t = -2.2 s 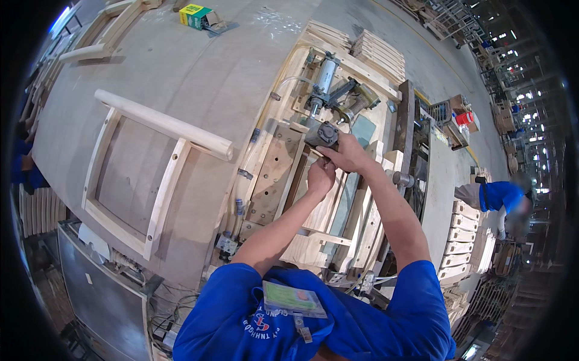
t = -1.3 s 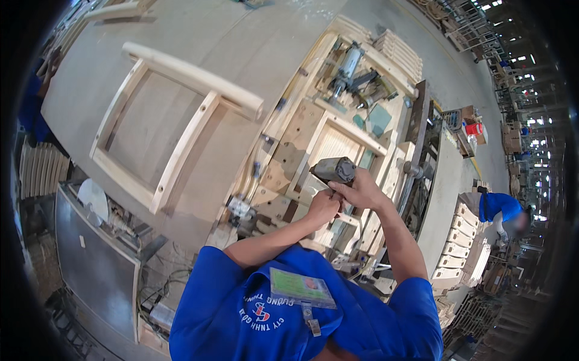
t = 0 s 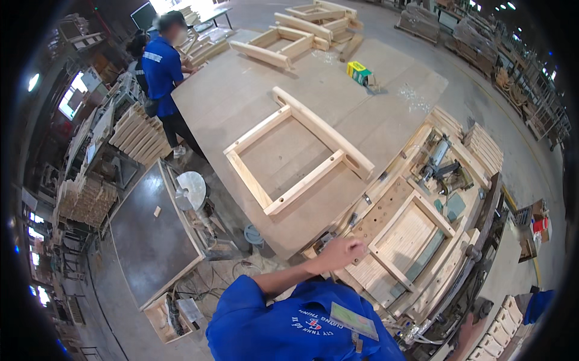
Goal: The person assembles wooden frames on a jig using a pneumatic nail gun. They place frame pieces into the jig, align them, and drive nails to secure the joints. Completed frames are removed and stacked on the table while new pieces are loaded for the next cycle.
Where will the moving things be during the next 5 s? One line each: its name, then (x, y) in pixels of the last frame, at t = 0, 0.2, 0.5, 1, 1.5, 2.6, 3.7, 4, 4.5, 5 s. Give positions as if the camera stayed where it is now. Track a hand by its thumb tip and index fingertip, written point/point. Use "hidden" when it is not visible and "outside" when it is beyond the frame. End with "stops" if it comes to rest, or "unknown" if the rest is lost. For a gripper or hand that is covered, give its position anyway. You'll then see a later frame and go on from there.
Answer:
pneumatic nail gun: (479, 313) (486, 328) (475, 333) (467, 338) stops
wooden frame with curved rail: (413, 244) (413, 244) (413, 244) (412, 244) (413, 241) (457, 232) (269, 177) (276, 166) (275, 166) (278, 143)
left hand: (365, 250)/(365, 249) (371, 265)/(369, 261) (388, 274)/(388, 264) (391, 284)/(399, 273) (394, 282)/(399, 273) (434, 279)/(444, 269) (238, 176)/(239, 174) (238, 169)/(236, 169) (303, 196)/(292, 186) (282, 164)/(271, 142)
right hand: (474, 315)/(486, 306) (483, 329)/(496, 321) (474, 333)/(487, 327) (419, 350)/(416, 344) (408, 344)/(401, 346) (469, 304)/(465, 283) (342, 274)/(344, 243) (355, 273)/(361, 248) (363, 285)/(371, 266) (355, 299)/(368, 286)

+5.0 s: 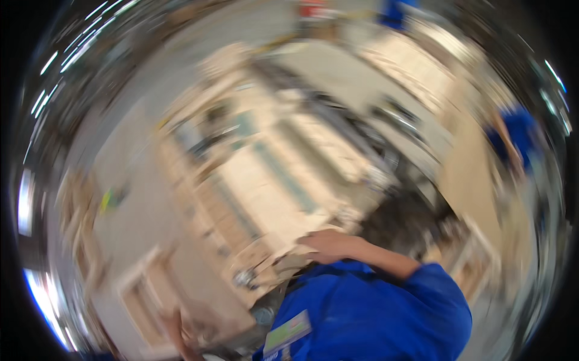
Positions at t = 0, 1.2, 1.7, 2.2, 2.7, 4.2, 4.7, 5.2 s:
mallet: (310, 111) (310, 111) (310, 111) (310, 111) (310, 111) (310, 111) (300, 118) (364, 63)
wooden frame with curved rail: (154, 302) hidden (149, 360) stops
wooden frame with curved rail: (158, 298) hidden (102, 316) stops
wooden frame with curved rail: hidden (477, 266) (429, 168) (265, 174) (255, 185) (257, 186) (259, 184) (256, 190)
left hand: (174, 301)/(156, 304) (274, 212)/(265, 202) (350, 232)/(352, 219) (295, 210)/(289, 206) (287, 217)/(279, 214) (277, 198)/(273, 197) stops
right hand: (307, 258)/(297, 242) (486, 240)/(488, 231) (454, 143)/(470, 134) (290, 134)/(303, 119) (276, 156)/(285, 145) (360, 165)/(362, 148) (316, 139)/(318, 127) (361, 126)/(352, 138)

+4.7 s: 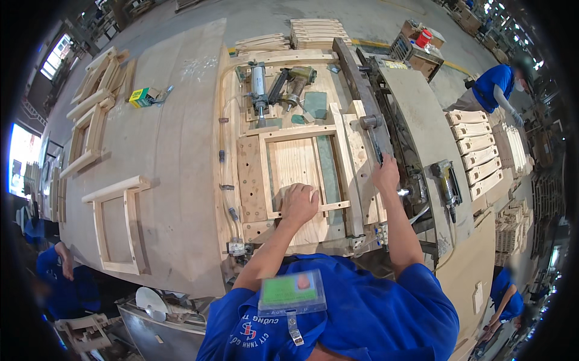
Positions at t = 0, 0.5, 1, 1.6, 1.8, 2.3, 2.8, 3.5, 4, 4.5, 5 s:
pneumatic nail gun: (447, 184) (447, 184) (447, 184) (447, 184) (447, 184) (447, 184) (447, 184) (447, 184) (443, 176) (387, 211) (370, 213)
mallet: (374, 135) (480, 152) (427, 159) (485, 99) (419, 101) (408, 66) (368, 105) (372, 135) stops
left hand: (316, 192)/(311, 188) (314, 194)/(309, 190) (314, 193)/(310, 189) (315, 193)/(311, 190) (319, 194)/(313, 191) (316, 194)/(311, 192) (316, 193)/(311, 189) (313, 194)/(309, 194) (313, 194)/(311, 193) (361, 232)/(356, 234) (360, 226)/(357, 231)
right hand: (376, 162)/(383, 152) (442, 195)/(426, 197) (405, 214)/(396, 216) (457, 134)/(435, 143) (388, 134)/(380, 137) (377, 115)/(368, 130) (368, 140)/(373, 142) (424, 177)/(432, 166) (439, 182)/(448, 172) (381, 215)/(381, 215) (361, 219)/(368, 213)

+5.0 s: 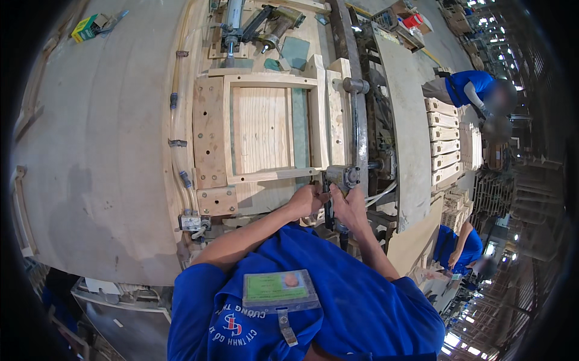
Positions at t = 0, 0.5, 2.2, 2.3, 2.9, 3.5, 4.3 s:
pneumatic nail gun: (340, 183) (348, 156) (246, 70) (246, 70) (255, 169) (248, 169) (415, 151)
left hand: (328, 195)/(322, 199) (335, 178)/(325, 181) (274, 90)/(276, 91) (274, 88)/(275, 90) (289, 170)/(295, 168) (284, 168)/(291, 170) (212, 204)/(211, 198)
right hand: (333, 189)/(338, 182) (341, 155)/(341, 154) (245, 83)/(249, 71) (248, 85)/(251, 69) (261, 183)/(252, 162) (258, 181)/(250, 164) (409, 158)/(416, 147)

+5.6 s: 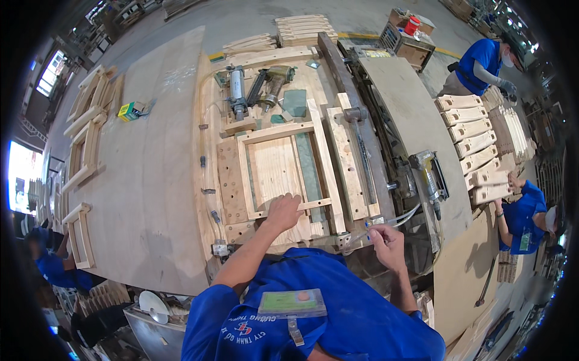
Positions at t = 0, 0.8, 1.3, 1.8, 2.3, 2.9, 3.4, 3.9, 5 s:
wooden frame with curved rail: (288, 170) (171, 196) (155, 228) (148, 230) (123, 226) hidden hidden (117, 236) (117, 236)
wooden frame with curved rail: hidden hidden hidden hidden hidden (414, 351) (401, 343) (427, 339) (270, 175)
left hand: (302, 213)/(297, 204) (135, 221)/(142, 219) (127, 246)/(137, 248) (181, 210)/(174, 215) (146, 223)/(139, 219) (162, 213)/(152, 200) (257, 216)/(253, 200) (328, 254)/(331, 245) (282, 208)/(280, 200)
right hand: (372, 231)/(369, 231) (361, 200)/(360, 202) (335, 209)/(333, 210) (329, 234)/(328, 232) (326, 251)/(327, 247) (399, 284)/(403, 276) (420, 325)/(426, 320) (452, 333)/(462, 326) (311, 144)/(331, 138)

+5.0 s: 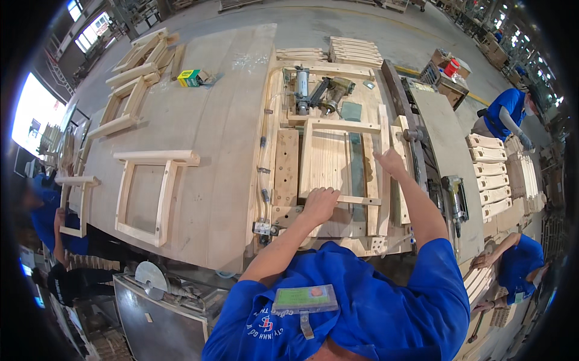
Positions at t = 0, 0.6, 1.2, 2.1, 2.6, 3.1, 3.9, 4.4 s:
mallet: (415, 149) (415, 149) (415, 149) (415, 149) (415, 149) (405, 149) (390, 215) (418, 122)
left hand: (337, 205)/(337, 197) (334, 211)/(333, 203) (310, 217)/(311, 210) (348, 191)/(342, 189) (348, 192)/(342, 189) (348, 190)/(343, 189) (351, 193)/(345, 191) (352, 194)/(347, 191)
right hand: (373, 154)/(388, 154) (351, 193)/(356, 181) (345, 213)/(348, 206) (429, 216)/(439, 204) (428, 222)/(437, 211) (401, 175)/(408, 168) (388, 243)/(392, 242) (404, 148)/(400, 155)

